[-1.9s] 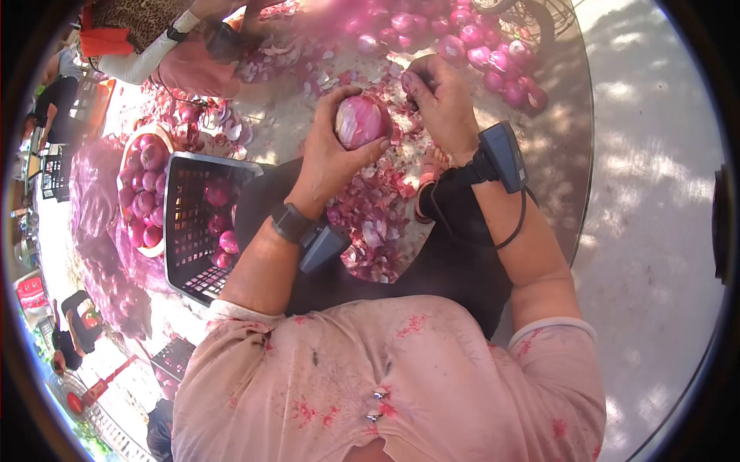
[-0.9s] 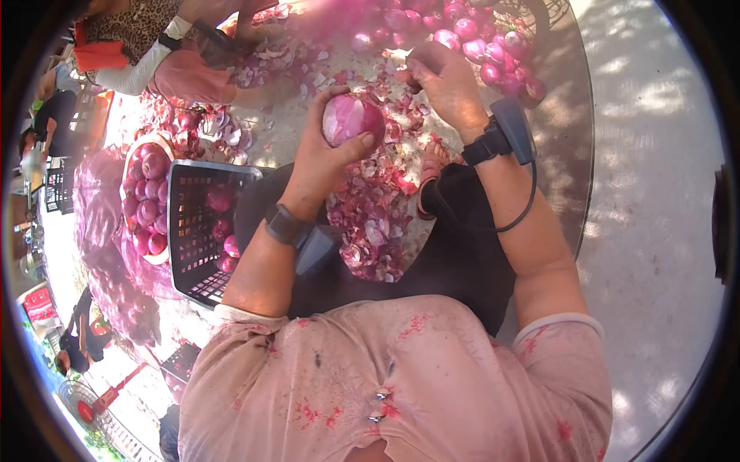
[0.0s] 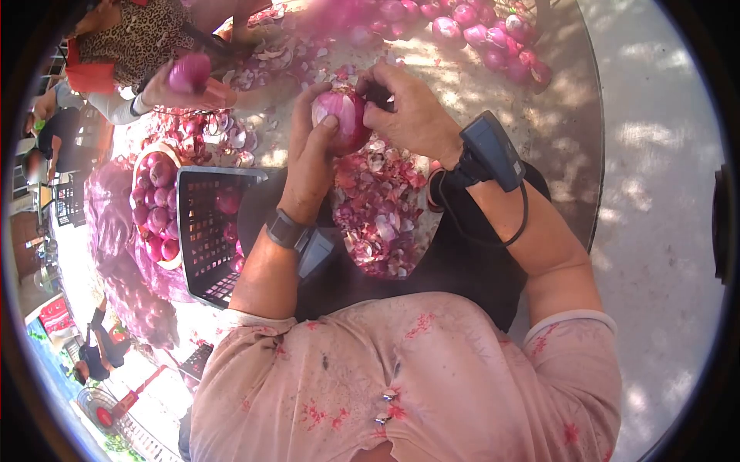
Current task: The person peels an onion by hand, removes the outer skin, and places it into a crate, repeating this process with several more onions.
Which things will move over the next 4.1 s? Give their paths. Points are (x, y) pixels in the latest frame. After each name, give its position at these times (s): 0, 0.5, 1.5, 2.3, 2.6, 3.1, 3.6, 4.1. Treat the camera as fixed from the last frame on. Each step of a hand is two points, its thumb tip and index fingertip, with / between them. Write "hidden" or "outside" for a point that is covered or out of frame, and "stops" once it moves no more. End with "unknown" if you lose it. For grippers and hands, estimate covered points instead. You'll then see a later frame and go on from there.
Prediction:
large red onion: (341, 120) (338, 114) (329, 104) (335, 111) stops
left hand: (329, 120)/(327, 85) (298, 101)/(334, 87) (328, 134)/(323, 69) (336, 122)/(342, 81) (345, 130)/(353, 89) (336, 122)/(344, 85) (353, 129)/(353, 92) (348, 128)/(346, 90)
right hand: (365, 110)/(362, 86) (348, 141)/(343, 68) (362, 103)/(357, 63) (374, 102)/(376, 92) (374, 105)/(380, 93) (378, 98)/(376, 81) (372, 112)/(366, 92) (370, 110)/(365, 86)

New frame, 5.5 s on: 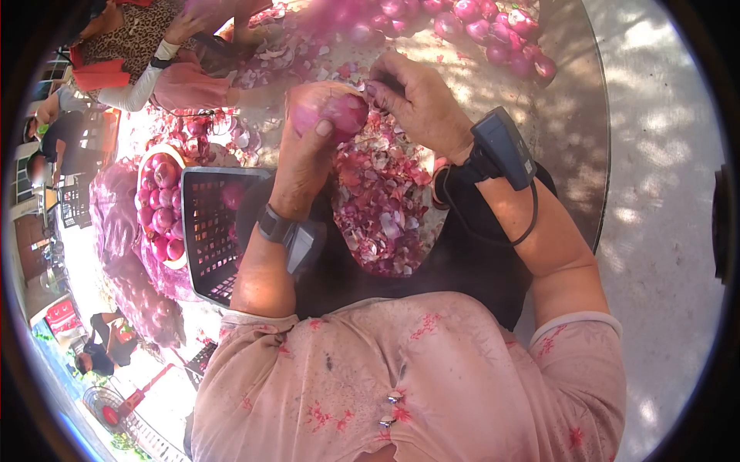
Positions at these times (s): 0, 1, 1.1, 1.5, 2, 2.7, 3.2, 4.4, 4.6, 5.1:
large red onion: (328, 113) (328, 111) (331, 113) (328, 113) (334, 115) (331, 115) (327, 110) (336, 114) (338, 116) (346, 120)
left hand: (328, 120)/(334, 88) (314, 111)/(337, 95) (312, 110)/(335, 94) (306, 106)/(339, 97) (320, 114)/(337, 92) (339, 124)/(317, 87) (320, 115)/(316, 88) (368, 138)/(324, 82) (375, 138)/(332, 83) (377, 148)/(341, 90)
right hand: (371, 87)/(376, 77) (362, 116)/(358, 100) (365, 109)/(361, 95) (361, 119)/(350, 88) (361, 110)/(360, 98) (370, 108)/(361, 95) (363, 105)/(357, 94) (363, 116)/(359, 87) (360, 123)/(358, 81) (375, 109)/(364, 81)

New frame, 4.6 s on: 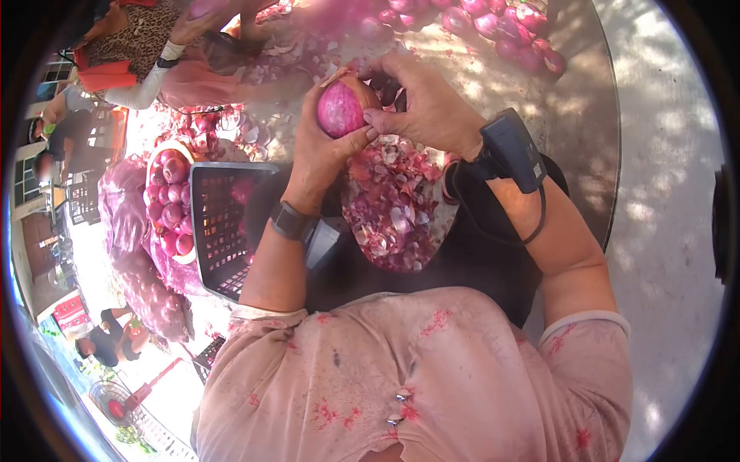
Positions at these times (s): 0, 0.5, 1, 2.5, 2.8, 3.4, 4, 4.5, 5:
large red onion: (347, 109) (354, 113) (357, 122) (348, 113) (348, 115) (353, 121) (348, 111) (354, 115) (349, 111)
left hand: (384, 130)/(340, 76) (386, 141)/(349, 83) (380, 148)/(354, 95) (355, 127)/(339, 84) (358, 126)/(342, 90) (366, 128)/(349, 93) (364, 128)/(337, 83) (381, 136)/(343, 84) (376, 134)/(334, 84)
right hand: (369, 116)/(366, 73) (384, 102)/(372, 74) (386, 127)/(371, 96) (394, 92)/(386, 69) (376, 113)/(367, 88) (369, 111)/(373, 92) (393, 84)/(390, 61) (375, 94)/(376, 75) (374, 103)/(377, 86)

